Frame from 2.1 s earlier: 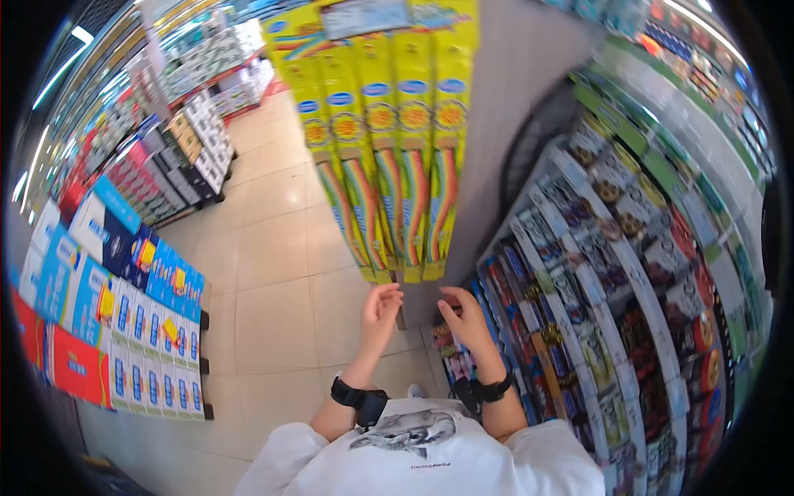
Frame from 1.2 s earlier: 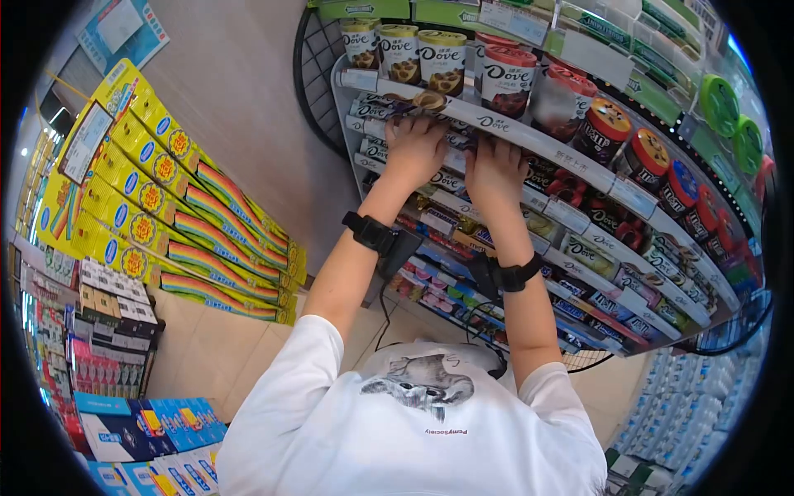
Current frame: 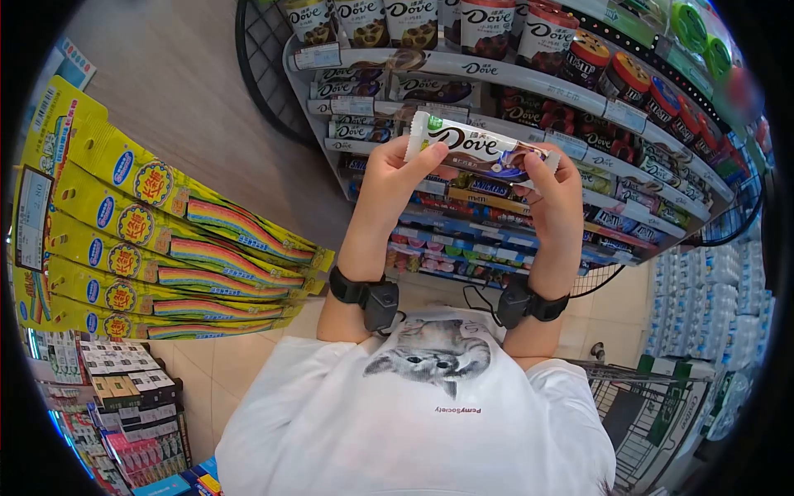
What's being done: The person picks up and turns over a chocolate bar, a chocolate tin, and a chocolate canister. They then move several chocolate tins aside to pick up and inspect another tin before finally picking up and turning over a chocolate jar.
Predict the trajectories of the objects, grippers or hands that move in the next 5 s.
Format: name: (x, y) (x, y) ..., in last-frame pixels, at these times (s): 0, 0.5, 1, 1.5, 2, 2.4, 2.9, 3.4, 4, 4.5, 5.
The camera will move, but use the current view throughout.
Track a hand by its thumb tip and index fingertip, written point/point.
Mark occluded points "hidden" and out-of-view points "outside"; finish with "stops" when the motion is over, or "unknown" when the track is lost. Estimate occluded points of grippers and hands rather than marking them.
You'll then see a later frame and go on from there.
white Dove chocolate bar: (481, 149) (473, 160) (482, 107) (444, 91) (442, 96) stops
red-lidded Dove chocolate tin: (546, 40) (546, 40) (546, 40) (546, 40) (546, 40) (546, 40) (545, 32) (554, 105) (551, 171) (623, 194) (650, 238)
left hand: (440, 145)/(451, 141) (435, 157)/(444, 152) (443, 171)/(424, 145) (440, 173)/(431, 149) (454, 184)/(447, 160) (457, 195)/(451, 171) (476, 195)/(470, 166) (491, 199)/(494, 159) (507, 203)/(521, 211) (499, 195)/(509, 193) (509, 214)/(517, 213)
right hand: (530, 153)/(522, 146) (525, 160)/(516, 151) (514, 116)/(511, 126) (466, 89)/(482, 90) (447, 121)/(468, 90) (454, 148)/(473, 108) (525, 39)/(570, 10) (571, 95)/(614, 72) (586, 165)/(554, 90) (637, 186)/(662, 148) (677, 238)/(683, 193)

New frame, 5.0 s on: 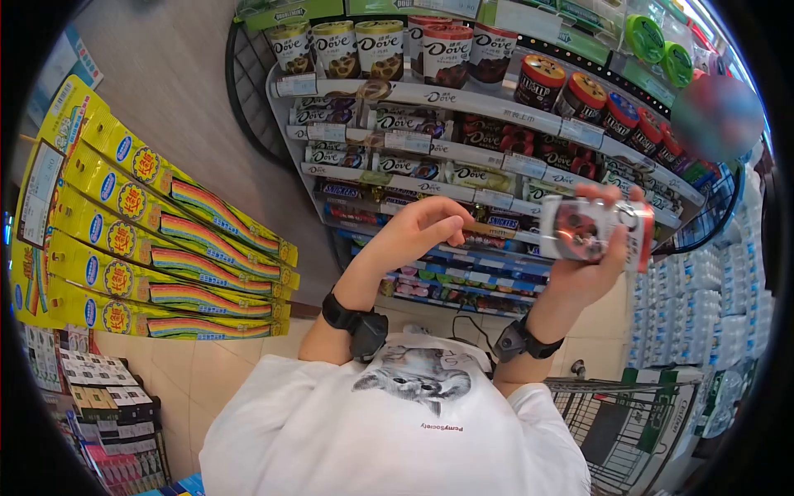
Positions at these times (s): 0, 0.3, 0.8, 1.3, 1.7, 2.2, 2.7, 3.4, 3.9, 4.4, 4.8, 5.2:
red-lidded Dove chocolate tin: (595, 232) (552, 216) (524, 226) (521, 244) (518, 213) (508, 182) (515, 75) (501, 63) stops
red-lidded Dove chocolate tin: (445, 57) (445, 57) (445, 57) (445, 57) (445, 57) (445, 57) (445, 57) (445, 55) (449, 51) (310, 92) (355, 99) (400, 133)
left hand: (460, 220)/(469, 221) (453, 211)/(462, 213) (443, 202)/(455, 206) (452, 221)/(462, 224) (488, 267)/(492, 249) (479, 227)/(482, 210) (450, 107)/(415, 65) (454, 63)/(421, 47) (468, 55)/(441, 36) (279, 120)/(319, 132) (315, 122)/(357, 125) (366, 153)/(387, 129)
right hand: (619, 227)/(626, 188) (586, 192)/(563, 170) (551, 191)/(517, 175) (573, 207)/(510, 181) (585, 211)/(504, 145) (521, 192)/(527, 149) (514, 91)/(535, 63) (501, 77)/(524, 50) (518, 90)/(546, 56) (510, 151)/(531, 123) (520, 159)/(536, 134) (523, 171)/(539, 145)

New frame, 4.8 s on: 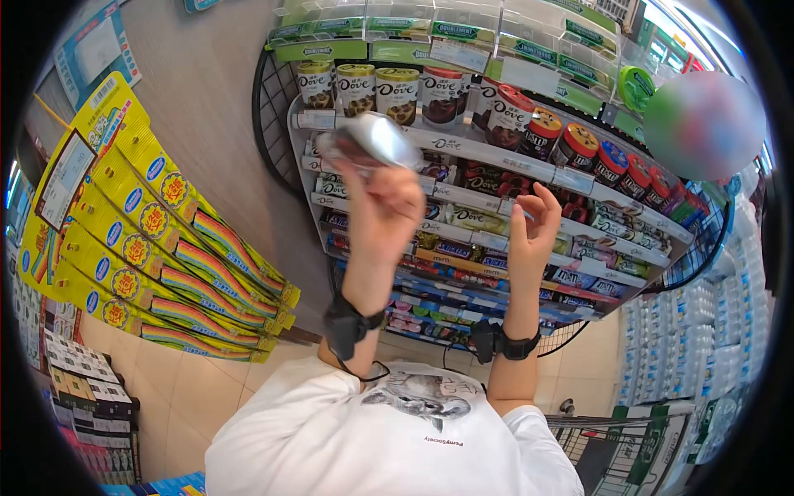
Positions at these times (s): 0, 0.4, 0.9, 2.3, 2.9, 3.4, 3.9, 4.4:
red-lidded Dove chocolate tin: (370, 146) (409, 183) (474, 257) (497, 247) (443, 93) (450, 105) stops
left hand: (331, 163)/(370, 171) (378, 199)/(397, 177) (482, 295)/(475, 233) (479, 249)/(472, 191) (484, 93)/(429, 68) (487, 103)/(441, 78) (457, 125)/(452, 85) (434, 104)/(446, 78)
right hand: (516, 208)/(532, 185) (518, 220)/(534, 196) (546, 253)/(498, 212) (524, 294)/(550, 218) (527, 278)/(530, 251) (530, 269)/(537, 242) (515, 136)/(536, 114) (509, 107)/(515, 91)

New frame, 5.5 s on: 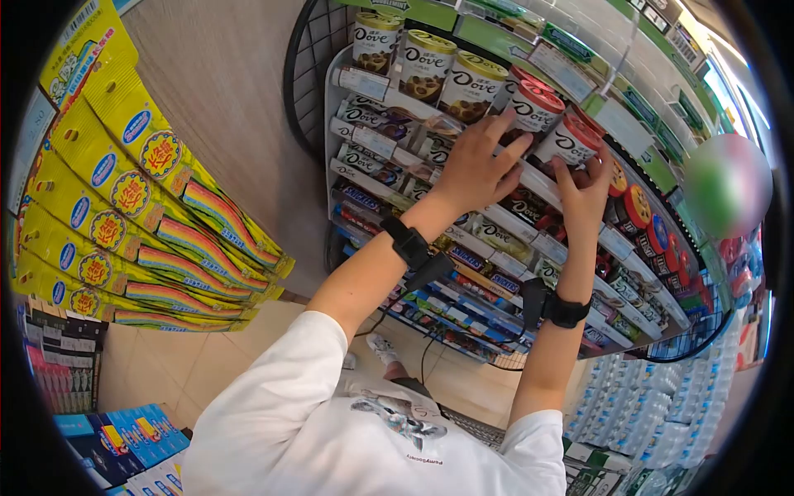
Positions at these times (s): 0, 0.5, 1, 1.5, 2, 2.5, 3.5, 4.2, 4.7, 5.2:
yellow-lidded Dove chocolate tin: (375, 42) (375, 42) (375, 42) (375, 42) (370, 37) (341, 36) (316, 86) (332, 91) (315, 84) (375, 88)
left hand: (517, 166)/(530, 138) (511, 171)/(523, 141) (509, 176)/(522, 145) (431, 96)/(406, 56) (389, 58)/(344, 17) (372, 51)/(312, 15) (264, 91)/(307, 73) (282, 94)/(301, 64) (276, 81)/(268, 73) (313, 63)/(332, 25)
right hand: (556, 157)/(593, 141) (554, 161)/(599, 140) (558, 164)/(607, 141) (567, 168)/(609, 150) (573, 165)/(617, 159) (573, 170)/(615, 160) stops

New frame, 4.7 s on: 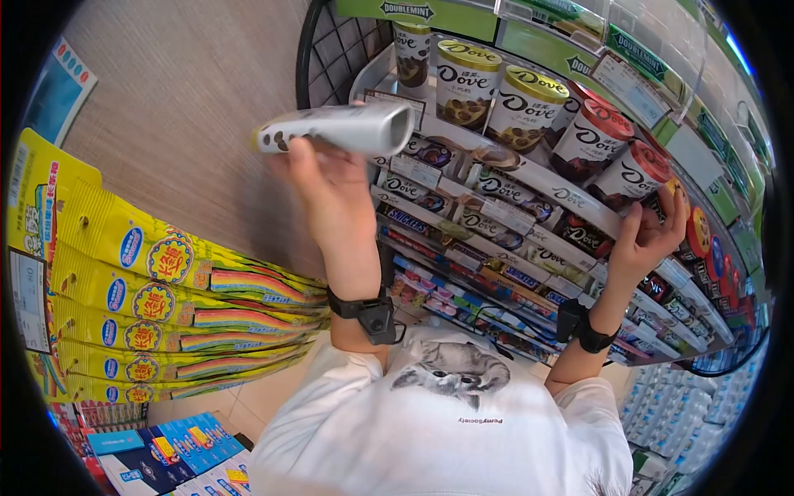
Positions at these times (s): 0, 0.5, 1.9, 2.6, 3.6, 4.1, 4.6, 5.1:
yellow-lidded Dove chocolate tin: (335, 131) (410, 153) (410, 201) (353, 54) (403, 48) (399, 50) stops
left hand: (286, 142)/(278, 122) (319, 137)/(338, 62) (335, 197)/(360, 68) (389, 70)/(335, 32) (430, 61)/(356, 9) (429, 58)/(353, 6) (435, 50)/outside (424, 53)/(352, 8)
right hand: (637, 203)/(679, 191) (638, 205)/(677, 192) (637, 205)/(669, 190) (631, 204)/(658, 186) stops

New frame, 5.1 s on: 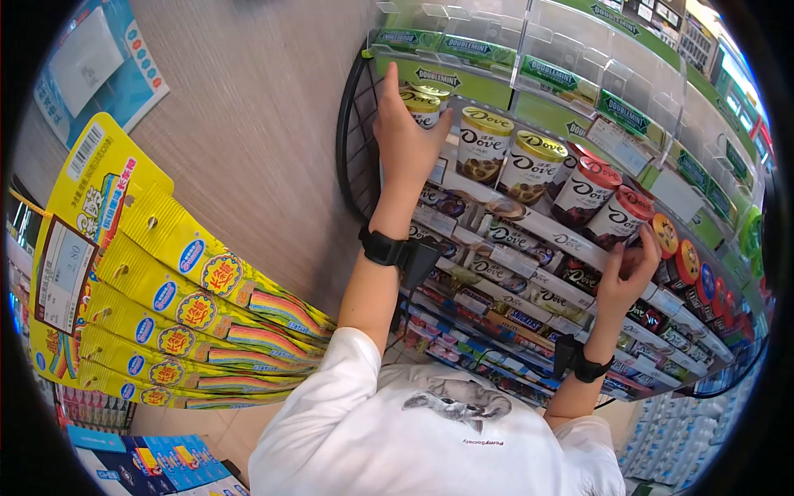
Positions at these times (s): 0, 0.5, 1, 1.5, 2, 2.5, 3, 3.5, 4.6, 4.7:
yellow-lidded Dove chocolate tin: (483, 144) (483, 144) (483, 144) (483, 144) (476, 141) (467, 136) (453, 126) (455, 134) stops
yellow-lidded Dove chocolate tin: (531, 167) (531, 167) (531, 167) (531, 167) (531, 167) (531, 167) (531, 167) (533, 159) (504, 154) (504, 154)
left hand: (446, 114)/(388, 69) (445, 115)/(387, 70) (445, 131)/(397, 95) (492, 167)/(456, 117) (489, 160)/(475, 110) (480, 158)/(461, 111) (503, 166)/(489, 120) (543, 182)/(563, 155) (575, 214)/(573, 157) (575, 213)/(572, 154)
right hand: (619, 245)/(642, 225) (620, 246)/(643, 226) (621, 244)/(644, 226) (620, 244)/(643, 226) (621, 246)/(643, 228) (620, 244)/(642, 228) (619, 244)/(639, 228) (618, 245)/(640, 229) (611, 238)/(657, 213) (613, 237)/(658, 214)

